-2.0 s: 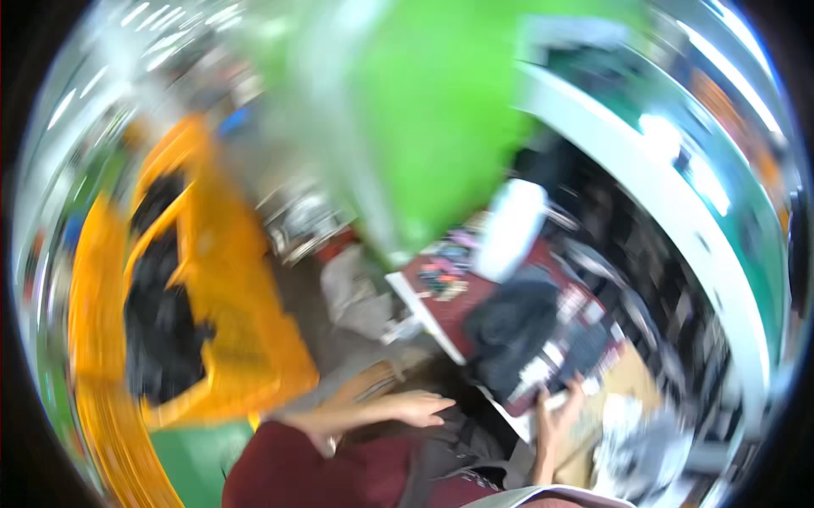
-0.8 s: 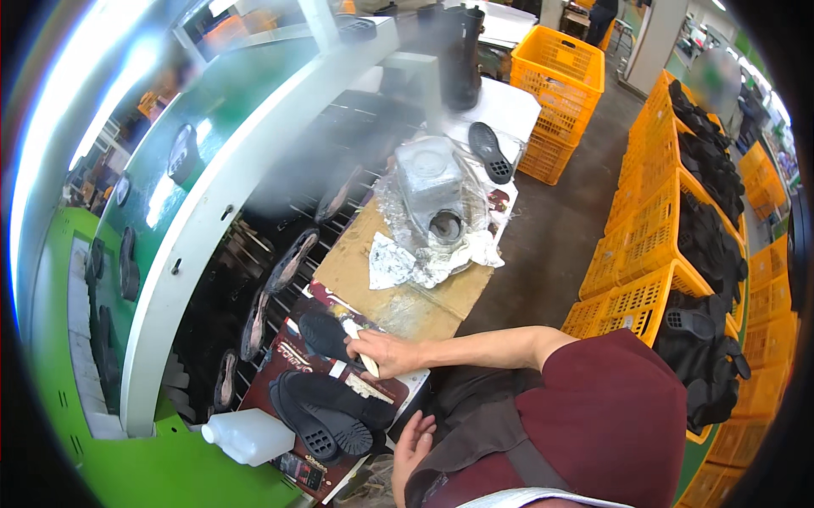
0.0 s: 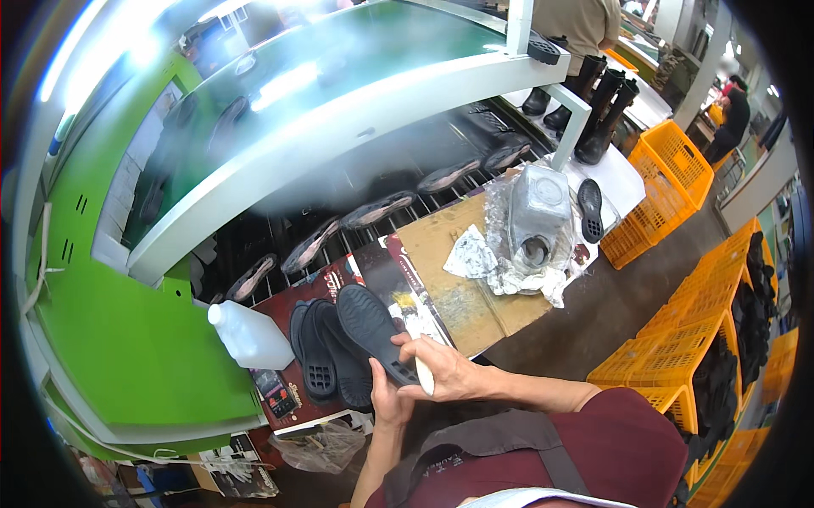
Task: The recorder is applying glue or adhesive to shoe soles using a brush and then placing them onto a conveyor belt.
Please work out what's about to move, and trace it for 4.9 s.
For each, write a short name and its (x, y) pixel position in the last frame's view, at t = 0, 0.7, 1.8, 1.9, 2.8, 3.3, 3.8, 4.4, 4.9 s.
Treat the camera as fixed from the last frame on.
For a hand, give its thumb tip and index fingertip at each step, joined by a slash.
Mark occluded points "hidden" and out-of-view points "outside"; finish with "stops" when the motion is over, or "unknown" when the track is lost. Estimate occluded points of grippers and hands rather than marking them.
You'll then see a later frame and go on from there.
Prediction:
glue brush with white handle: (418, 356) (497, 316) (561, 262) (560, 261) (447, 349) (451, 312) (440, 315) (423, 366) (422, 368)
black rubber shoe sole: (375, 334) (426, 319) (406, 323) (404, 323) (428, 341) (444, 346) (415, 352) (392, 346) (415, 376)
left hand: (368, 359)/(394, 337) (401, 338)/(435, 321) (437, 333)/(412, 296) (439, 331)/(412, 294) (473, 340)/(441, 297) (469, 383)/(468, 354) (376, 351)/(434, 350) (358, 333)/(391, 319) (405, 342)/(434, 360)
right hand: (405, 392)/(406, 357) (496, 341)/(487, 320) (553, 260)/(553, 261) (554, 260)/(553, 260) (438, 354)/(434, 342) (441, 313)/(436, 308) (430, 317)/(428, 317) (421, 368)/(416, 368) (439, 377)/(425, 368)

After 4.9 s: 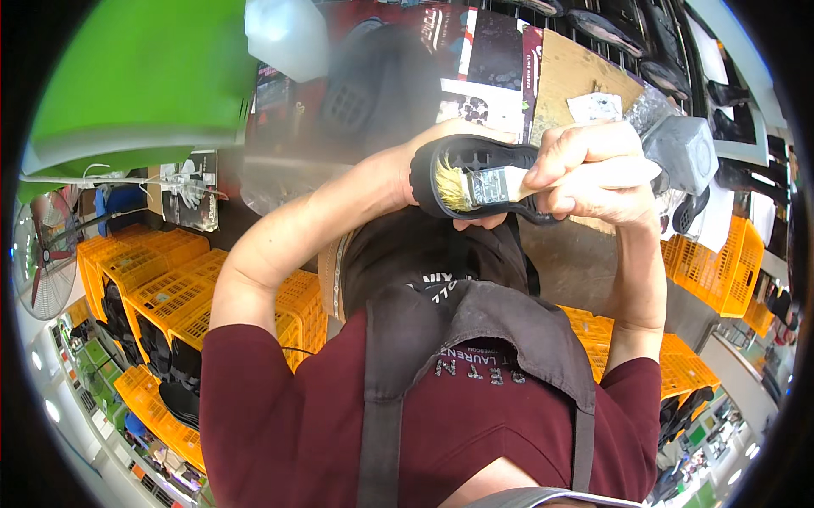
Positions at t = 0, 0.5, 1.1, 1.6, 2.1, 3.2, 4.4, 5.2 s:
glue brush with white handle: (541, 182) (556, 196) (585, 161) (562, 152) (508, 213) (541, 80) (687, 215) (745, 96)
black rubber shoe sole: (483, 178) (477, 186) (471, 169) (471, 153) (468, 144) (473, 132) hidden hidden
left hand: (505, 130)/(523, 179) (507, 148)/(503, 202) (462, 110)/(509, 159) (459, 116)/(490, 133) (429, 100)/(484, 129) (443, 91)/(497, 102) unknown
right hand: (556, 213)/(542, 184) (568, 228)/(555, 212) (568, 178)/(557, 159) (559, 137)/(550, 148) (512, 231)/(495, 207) (552, 97)/(543, 84) (693, 220)/(685, 200) (735, 85)/(726, 64)

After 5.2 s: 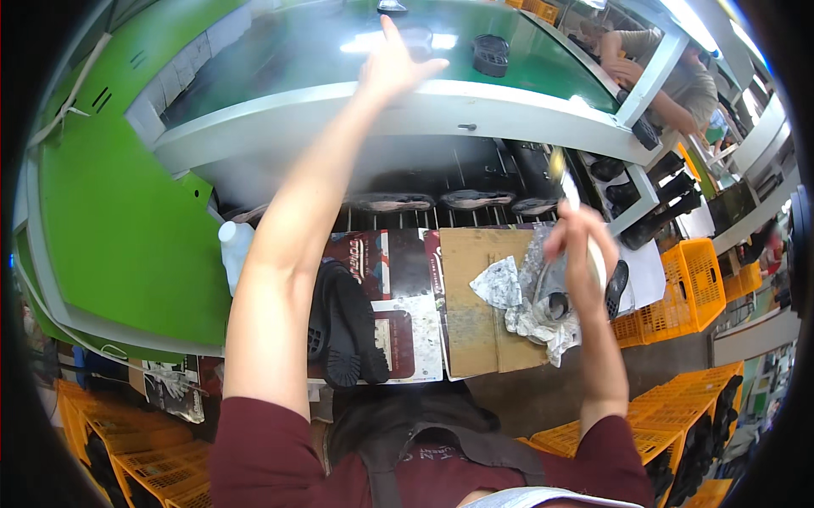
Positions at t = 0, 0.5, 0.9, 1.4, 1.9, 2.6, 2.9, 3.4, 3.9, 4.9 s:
glue brush with white handle: (579, 218) (509, 46) (526, 64) (528, 62) (529, 65) (522, 64) (522, 60) (529, 66) (523, 54) (532, 59)
left hand: (441, 64)/(382, 14) (430, 62)/(380, 20) (427, 64)/(375, 23) (423, 61)/(372, 24) (434, 62)/(382, 19) (436, 70)/(375, 19) (422, 59)/(367, 20) (408, 50)/(372, 25) stops
right hand: (568, 218)/(557, 206) (478, 58)/(509, 43) (488, 71)/(519, 60) (494, 70)/(521, 60) (495, 72)/(520, 61) (488, 74)/(515, 62) (486, 62)/(514, 58) (498, 52)/(507, 58) (502, 48)/(514, 54) (511, 50)/(519, 55)

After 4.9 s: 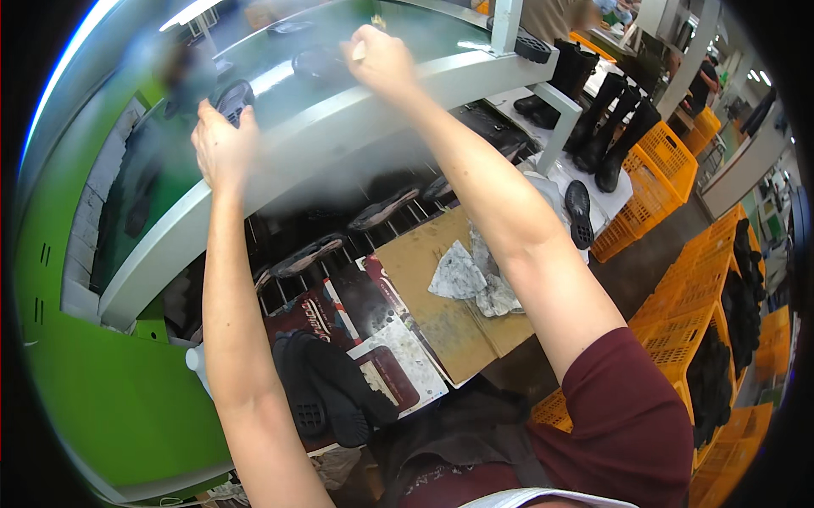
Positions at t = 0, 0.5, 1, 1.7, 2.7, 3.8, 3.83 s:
glue brush with white handle: (366, 42) hidden hidden (541, 254) (552, 271) (462, 368) (458, 371)
black rubber shoe sole: (354, 381) (354, 381) (354, 381) (354, 381) (390, 337) (407, 362) (409, 363)
left hand: (244, 108)/(201, 104) (243, 153)/(225, 132) (408, 419)/(390, 380) (315, 393)/(289, 353) (364, 358)/(395, 333) (459, 358)/(407, 317) (462, 365)/(410, 318)

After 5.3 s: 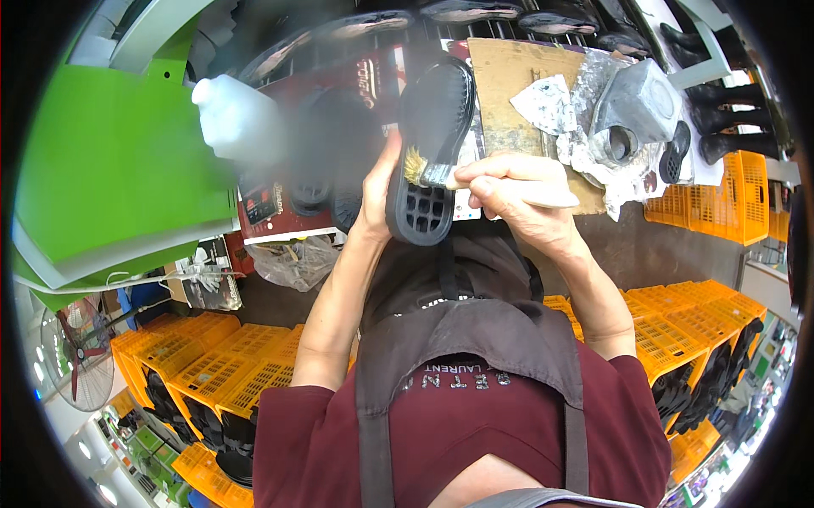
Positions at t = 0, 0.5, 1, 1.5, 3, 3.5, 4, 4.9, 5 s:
glue brush with white handle: (486, 182) (481, 190) (478, 190) (516, 191) (493, 193) (516, 153) (469, 249) (526, 137) (503, 177)
black rubber shoe sole: (431, 150) (437, 158) (458, 201) (445, 199) (435, 184) (434, 188) (427, 169) (438, 178) (436, 170)
left hand: (383, 133)/(444, 141) (409, 118)/(450, 122) (458, 161)/(483, 190) (448, 153)/(472, 193) (394, 148)/(441, 148) (407, 157)/(449, 156) (396, 144)/(443, 157) (412, 154)/(449, 145) (408, 145)/(444, 143)
right hand: (475, 187)/(465, 183) (483, 193)/(464, 184) (508, 210)/(487, 200) (530, 210)/(510, 208) (488, 215)/(471, 192) (499, 169)/(492, 151) (468, 261)/(455, 247) (509, 153)/(501, 142) (500, 182)/(488, 175)

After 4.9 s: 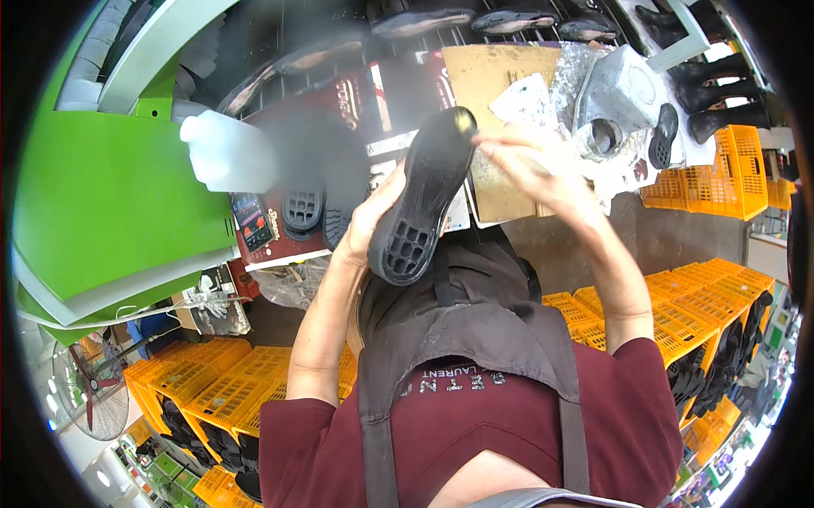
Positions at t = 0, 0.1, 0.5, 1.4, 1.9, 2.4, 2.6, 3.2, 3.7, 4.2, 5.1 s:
glue brush with white handle: (502, 146) (483, 189) (558, 166) (605, 160) (600, 176) (622, 142) (631, 146) (630, 175) (562, 187) (474, 202) (473, 181)
black rubber shoe sole: (424, 194) (421, 186) (455, 165) hidden hidden hidden hidden hidden hidden hidden hidden
black rubber shoe sole: (343, 190) (343, 190) (343, 190) (343, 190) (345, 190) (300, 139) (329, 134) (402, 143) (410, 152) (454, 183) (423, 192)
left hand: (395, 175)/(431, 161) (390, 166)/(426, 159) (421, 153)/(472, 162) (353, 54)/(357, 39) (359, 225)/(330, 189) (258, 183)/(297, 147) (277, 174)/(329, 137) (442, 173)/(416, 110) (474, 172)/(433, 106) (497, 219)/(500, 186) (381, 169)/(441, 179)
right hand: (487, 164)/(478, 154) (480, 195)/(468, 188) (554, 172)/(540, 163) (611, 160)/(599, 148) (595, 168)/(590, 157) (606, 124)/(611, 143) (621, 125)/(616, 145) (626, 159)/(618, 160) (571, 182)/(551, 164) (459, 194)/(444, 184) (458, 183)/(446, 179)

